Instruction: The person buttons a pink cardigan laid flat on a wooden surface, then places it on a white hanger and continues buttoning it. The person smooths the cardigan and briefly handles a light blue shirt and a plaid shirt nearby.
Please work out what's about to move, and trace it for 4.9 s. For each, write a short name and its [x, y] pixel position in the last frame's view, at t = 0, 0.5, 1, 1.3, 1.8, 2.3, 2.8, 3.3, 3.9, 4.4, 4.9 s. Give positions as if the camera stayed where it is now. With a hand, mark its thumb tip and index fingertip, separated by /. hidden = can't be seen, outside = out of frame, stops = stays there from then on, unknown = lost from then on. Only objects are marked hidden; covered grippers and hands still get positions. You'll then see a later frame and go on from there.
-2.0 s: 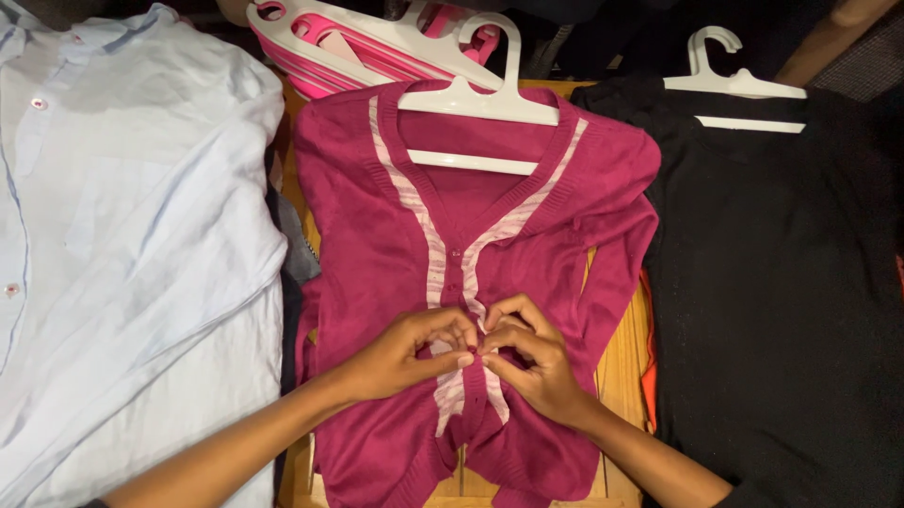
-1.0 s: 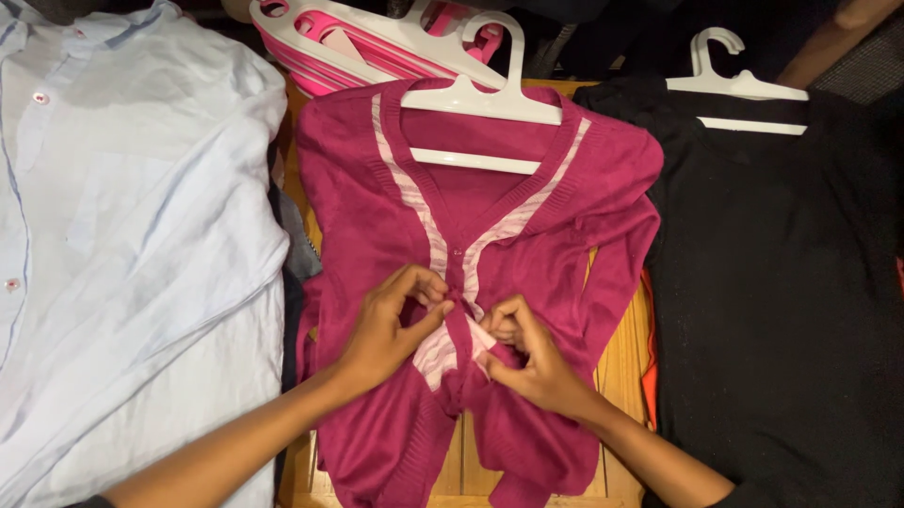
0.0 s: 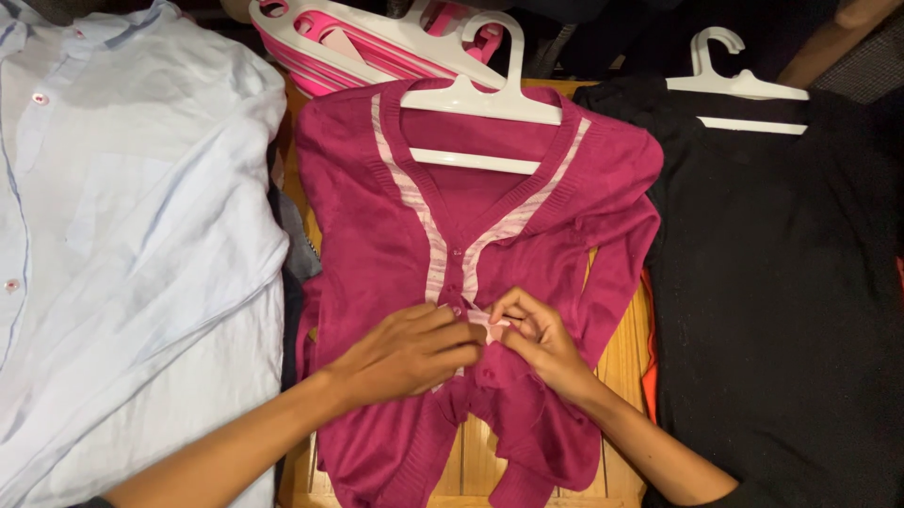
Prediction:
left hand: [468, 358]/[468, 358] [463, 338]/[477, 336] [467, 342]/[469, 344] [470, 347]/[474, 347] [468, 350]/[474, 332] [475, 358]/[477, 343] [464, 333]/[463, 314] [473, 350]/[489, 341] [464, 352]/[470, 354] [474, 359]/[471, 355] [457, 334]/[460, 333]
right hand: [496, 329]/[499, 318] [495, 328]/[492, 316] [479, 346]/[476, 328] [479, 348]/[478, 334] [481, 344]/[483, 335] [481, 348]/[480, 329] [490, 362]/[483, 328] [488, 344]/[484, 337] [499, 358]/[488, 338] [489, 344]/[495, 342] [485, 371]/[486, 370]

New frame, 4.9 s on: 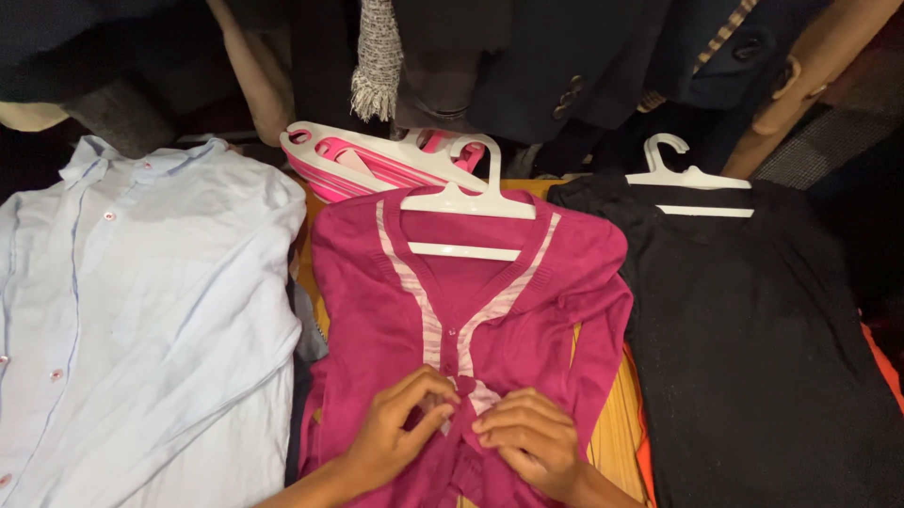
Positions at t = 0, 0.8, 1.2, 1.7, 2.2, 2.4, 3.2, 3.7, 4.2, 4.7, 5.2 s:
pink cardigan on a white hanger: [453, 349] [454, 350] [454, 350] [454, 351] [456, 356] [453, 360] [455, 367] [451, 355] [448, 357] [479, 434] [492, 417]
left hand: [452, 406]/[455, 405] [468, 435]/[466, 431] [463, 430]/[472, 424] [471, 439]/[478, 424] [474, 436]/[474, 414] outside/[459, 448] [437, 420]/[411, 442] [370, 452]/[386, 429] [386, 440]/[431, 416] outside/[480, 451] [409, 394]/[404, 359]
right hand: [479, 441]/[480, 441] [479, 436]/[480, 431] [480, 429]/[478, 428] [483, 429]/[485, 425] [524, 397]/[523, 390] [560, 377]/[565, 371] [509, 453]/[504, 442] outside/[478, 453] [549, 463]/[492, 447] [630, 474]/[555, 430] [630, 389]/[586, 344]

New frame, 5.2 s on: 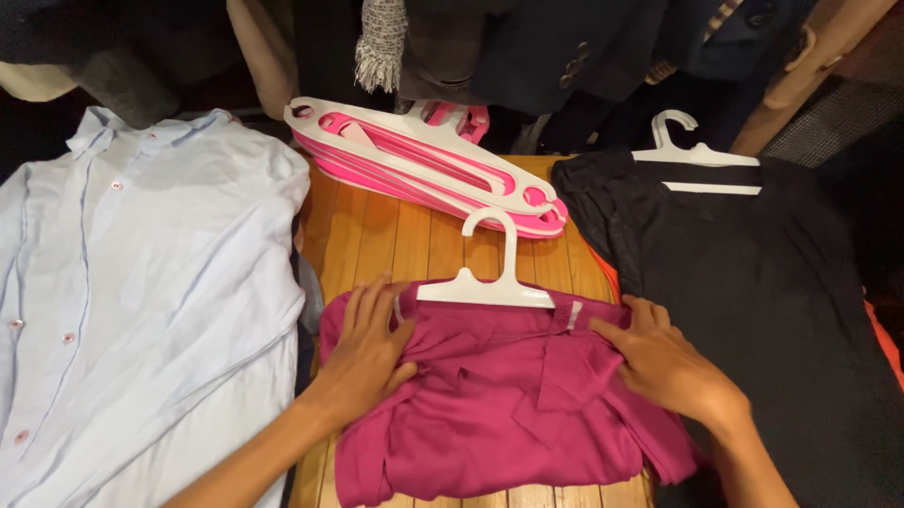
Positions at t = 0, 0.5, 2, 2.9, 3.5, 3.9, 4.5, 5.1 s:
pink cardigan on a white hanger: [494, 388] [502, 400] [705, 226] [702, 219] [825, 255] [772, 326] stops
left hand: [412, 365]/[408, 330] [411, 364]/[396, 351] [670, 160]/[653, 160] [679, 158]/[661, 136] [775, 298]/[755, 252] [728, 497]/[721, 473] outside [720, 498]/[704, 488]
right hand: [632, 363]/[589, 319] [612, 358]/[583, 327] [817, 192]/[820, 165] [791, 192]/[801, 173] outside outside/[899, 427] outside/[884, 451] outside

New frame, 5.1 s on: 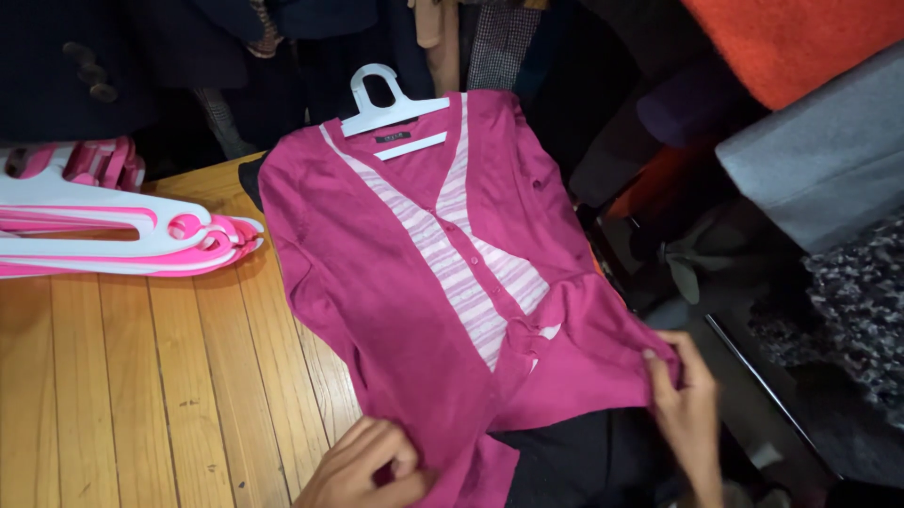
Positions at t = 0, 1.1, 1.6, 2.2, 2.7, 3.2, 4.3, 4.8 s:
pink cardigan on a white hanger: [452, 282] [449, 293] [469, 292] [466, 295] [463, 292] [461, 282] [449, 268] [449, 265]
left hand: [419, 475]/[387, 482] [403, 497]/[389, 500] [397, 479]/outside [386, 485]/outside [343, 321]/[317, 277] [320, 263]/[305, 226] [356, 231]/[337, 214] [351, 206]/[321, 174]
right hand: [651, 353]/[648, 343] [564, 392]/[563, 358] [712, 372]/[719, 353] [669, 358]/[663, 345] [555, 261]/[562, 228] [523, 191]/[518, 157] [480, 157]/[481, 143] [472, 158]/[476, 121]

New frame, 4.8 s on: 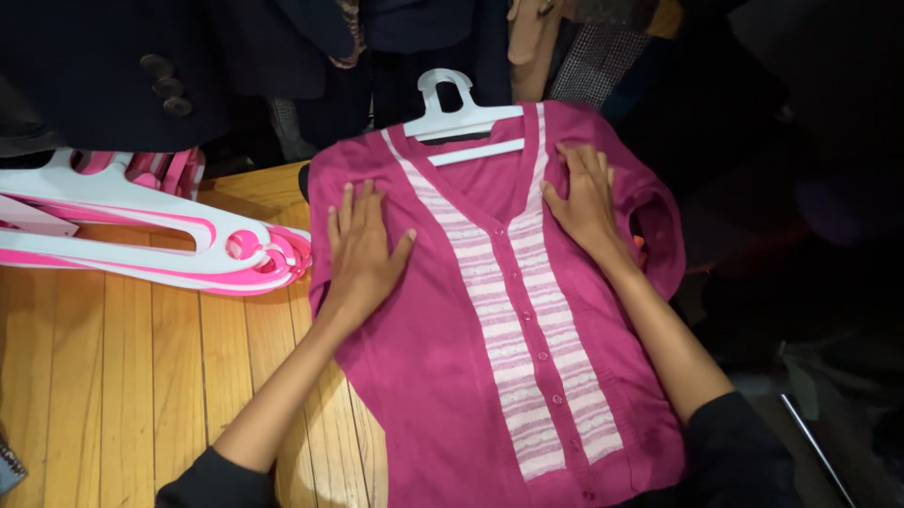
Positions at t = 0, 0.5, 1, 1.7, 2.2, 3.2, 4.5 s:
pink cardigan on a white hanger: [508, 308] [510, 309] [509, 327] [513, 335] [514, 342] [514, 352] [519, 357]
left hand: [414, 235]/[385, 196] [415, 267]/[394, 228] [431, 416]/[400, 355] [425, 486]/[429, 446] outside/[426, 464] outside outside/[470, 493]
right hand: [545, 189]/[557, 149] [553, 214]/[563, 176] [598, 336]/[605, 289] [718, 414]/[722, 410] [723, 432]/[748, 416] outside outside

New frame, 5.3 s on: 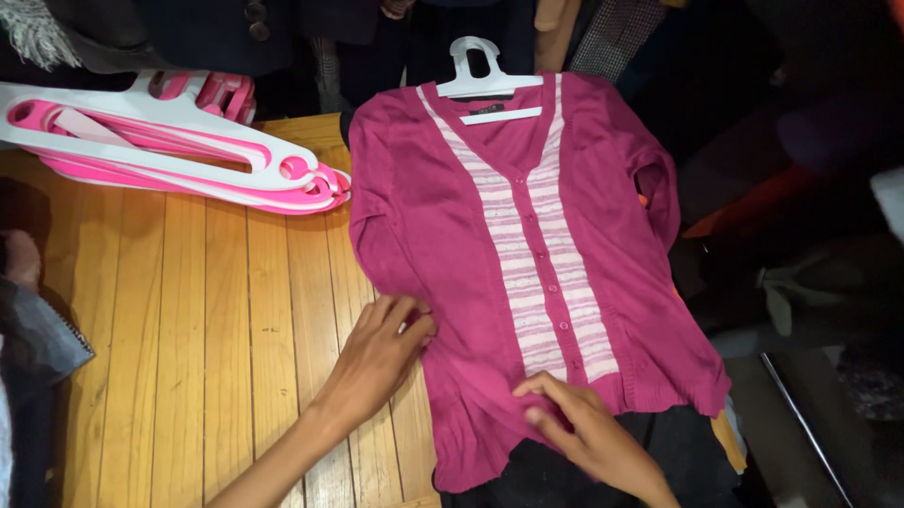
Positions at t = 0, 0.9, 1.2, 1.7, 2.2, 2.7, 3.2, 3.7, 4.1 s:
left hand: [422, 341]/[428, 329] [452, 334]/[446, 313] [449, 354]/[445, 313] [365, 395]/[370, 348] [244, 444]/[245, 396] [71, 477]/[55, 424] outside outside outside
right hand: [525, 411]/[515, 401] [510, 391]/[498, 365] [498, 391]/[488, 349] [469, 389]/[458, 344] [416, 394]/[402, 354] [314, 419]/[287, 387] [122, 454]/[95, 432] outside outside

